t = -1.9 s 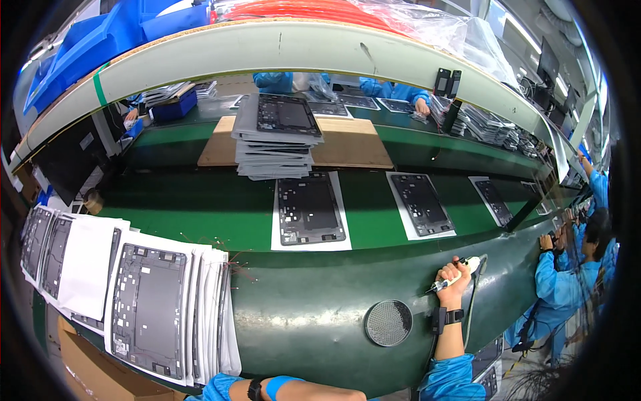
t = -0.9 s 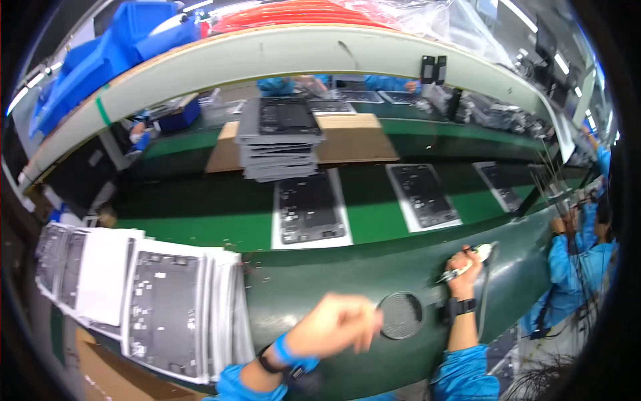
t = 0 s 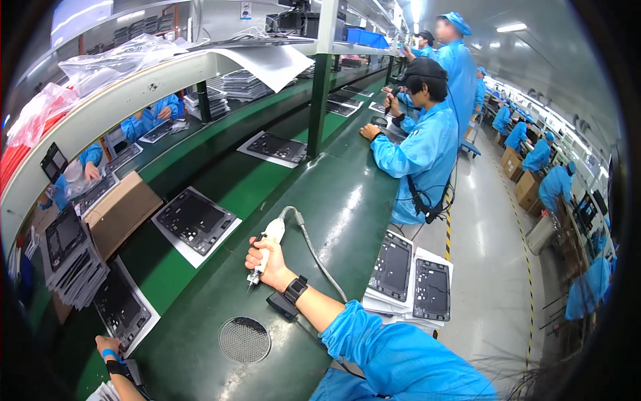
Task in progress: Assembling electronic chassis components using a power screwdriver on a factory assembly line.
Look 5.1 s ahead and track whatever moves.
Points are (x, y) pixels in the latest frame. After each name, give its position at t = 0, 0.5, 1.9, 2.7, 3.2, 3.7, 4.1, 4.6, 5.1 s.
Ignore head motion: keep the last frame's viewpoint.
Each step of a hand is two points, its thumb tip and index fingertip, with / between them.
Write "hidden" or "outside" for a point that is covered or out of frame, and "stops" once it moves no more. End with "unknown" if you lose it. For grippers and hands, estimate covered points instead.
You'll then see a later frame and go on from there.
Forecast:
dark tablet chassis on white sheet: (121, 306) (120, 302) (111, 312) (113, 313) (114, 317) (110, 318) stops
left hand: (117, 338)/(107, 333) (140, 337)/(136, 329) (133, 340)/(130, 334) (132, 351)/(132, 343) (140, 338)/(137, 335) (136, 346)/(134, 341) (136, 347)/(135, 346) (131, 345)/(131, 345) (130, 344)/(129, 345)
right hand: (256, 243)/(253, 241) (257, 244)/(254, 242) (266, 236)/(262, 236) (263, 239)/(259, 240) (267, 232)/(264, 234) stops

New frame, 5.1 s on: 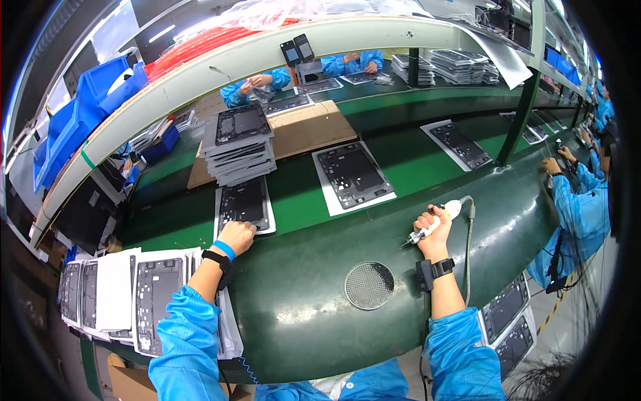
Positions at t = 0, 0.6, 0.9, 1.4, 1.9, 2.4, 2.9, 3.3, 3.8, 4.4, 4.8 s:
cream power screwdriver: (436, 221) (436, 221) (437, 220) (439, 221) (440, 222) (443, 222) (446, 220) stops
dark tablet chassis on white sheet: (243, 205) (274, 284) (307, 327) (325, 336) stops
left hand: (250, 234)/(248, 234) (301, 332)/(299, 327) (336, 384)/(335, 377) (328, 348)/(329, 332) (324, 324)/(327, 302) (330, 325)/(328, 304) (338, 322)/(335, 303) stops
right hand: (436, 206)/(432, 208) (438, 205)/(434, 207) (438, 203)/(434, 204) (442, 204)/(437, 205) (444, 205)/(439, 206) (448, 204)/(442, 205) (447, 208)/(444, 204) (450, 206)/(446, 201) stops

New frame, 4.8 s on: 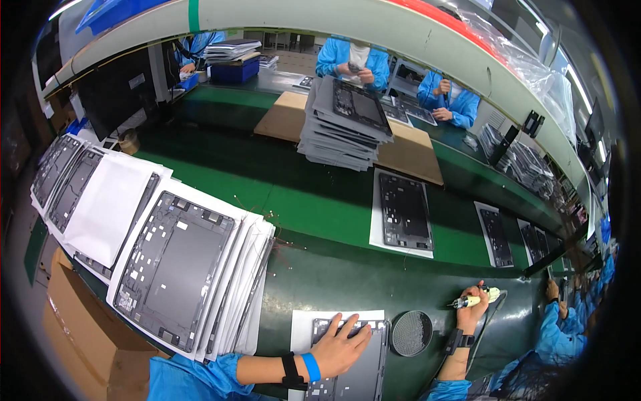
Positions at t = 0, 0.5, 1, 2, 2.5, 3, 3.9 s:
cream power screwdriver: (476, 298) (474, 302) (474, 300) (474, 299) (476, 301) (483, 304) (483, 334)
left hand: (353, 354)/(366, 335) (348, 352)/(362, 336) (352, 359)/(369, 342) (388, 354)/(401, 347) (356, 364)/(376, 341) (365, 368)/(388, 343) (361, 372)/(377, 347)
right hand: (481, 289)/(481, 281) (486, 291)/(482, 288) (499, 297)/(482, 288) (497, 294)/(481, 284) (499, 297)/(483, 287) (507, 301)/(491, 289) (497, 349)/(471, 318)

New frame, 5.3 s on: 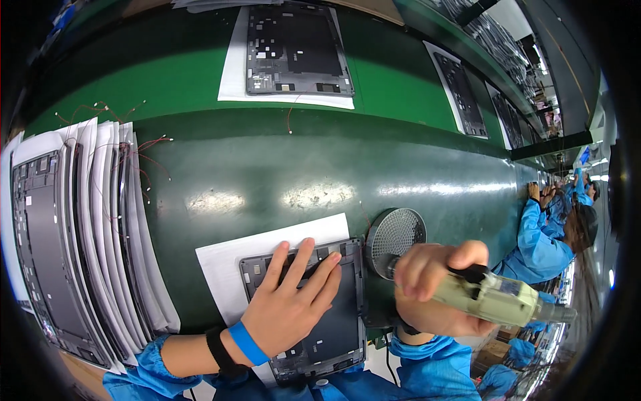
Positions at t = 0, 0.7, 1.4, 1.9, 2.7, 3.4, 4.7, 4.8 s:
cream power screwdriver: (479, 293) (453, 276) (497, 289) (492, 267) (497, 291) (459, 268) (480, 192) (480, 186)
dark tablet chassis on white sheet: (306, 309) (306, 309) (306, 309) (306, 309) (306, 309) (306, 309) (349, 302) (346, 313)
left hand: (324, 306)/(331, 274) (335, 300)/(342, 271) (341, 305)/(350, 271) (340, 305)/(351, 270) (345, 303)/(350, 275) (359, 293)/(363, 267) (336, 367)/(333, 338) (325, 384)/(312, 343)
right hand: (503, 326)/(461, 257) (475, 306)/(418, 237) (513, 316)/(490, 255) (507, 294)/(474, 236) (521, 320)/(492, 264) (484, 297)/(429, 236) (499, 189)/(486, 174) (498, 184)/(485, 167)

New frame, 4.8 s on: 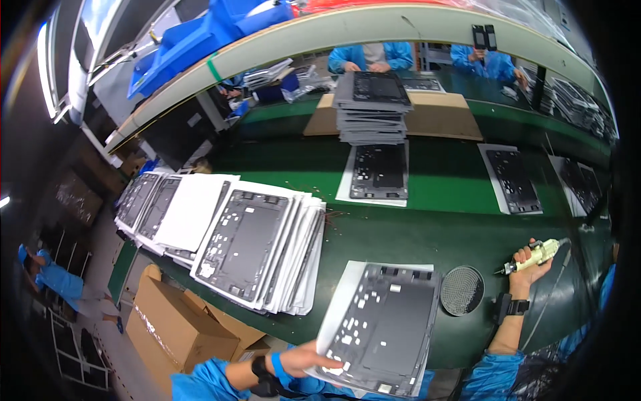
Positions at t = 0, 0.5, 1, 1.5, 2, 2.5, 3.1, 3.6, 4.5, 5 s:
dark tablet chassis on white sheet: (383, 327) (230, 225) (252, 240) stops
dark tablet chassis on white sheet: (378, 173) (378, 173) (378, 173) (378, 173) (378, 173) (359, 173) (347, 171) (408, 189) (384, 345) (398, 334)
left hand: (340, 365)/(352, 343) (190, 267)/(201, 262) (209, 265)/(212, 261) (259, 272)/(254, 248) (345, 180)/(331, 168) (321, 188)/(310, 180) (311, 187)/(304, 184) (378, 206)/(381, 204) (324, 380)/(322, 387) (396, 347)/(421, 323)

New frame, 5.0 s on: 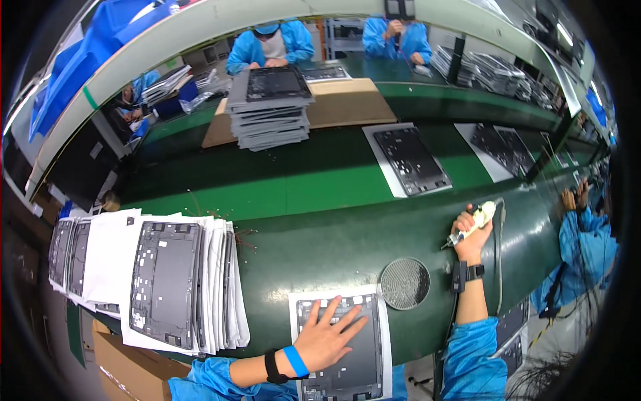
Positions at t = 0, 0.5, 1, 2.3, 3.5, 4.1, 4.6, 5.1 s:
cream power screwdriver: (472, 224) (477, 224) (475, 223) (460, 277) (423, 285) (449, 297) stops
left hand: (349, 347)/(366, 319) (361, 340)/(368, 312) (359, 343)/(363, 316) (362, 347)/(368, 320) (372, 336)/(377, 318) (383, 330)/(382, 316) (377, 331)/(379, 321) (374, 338)/(379, 314)
right hand: (489, 213)/(472, 206) (494, 211)/(478, 206) (493, 211)/(473, 202) (475, 303)/(440, 260) (441, 311)/(408, 268) (487, 303)/(442, 285) (486, 312)/(439, 293) (485, 315)/(442, 283)

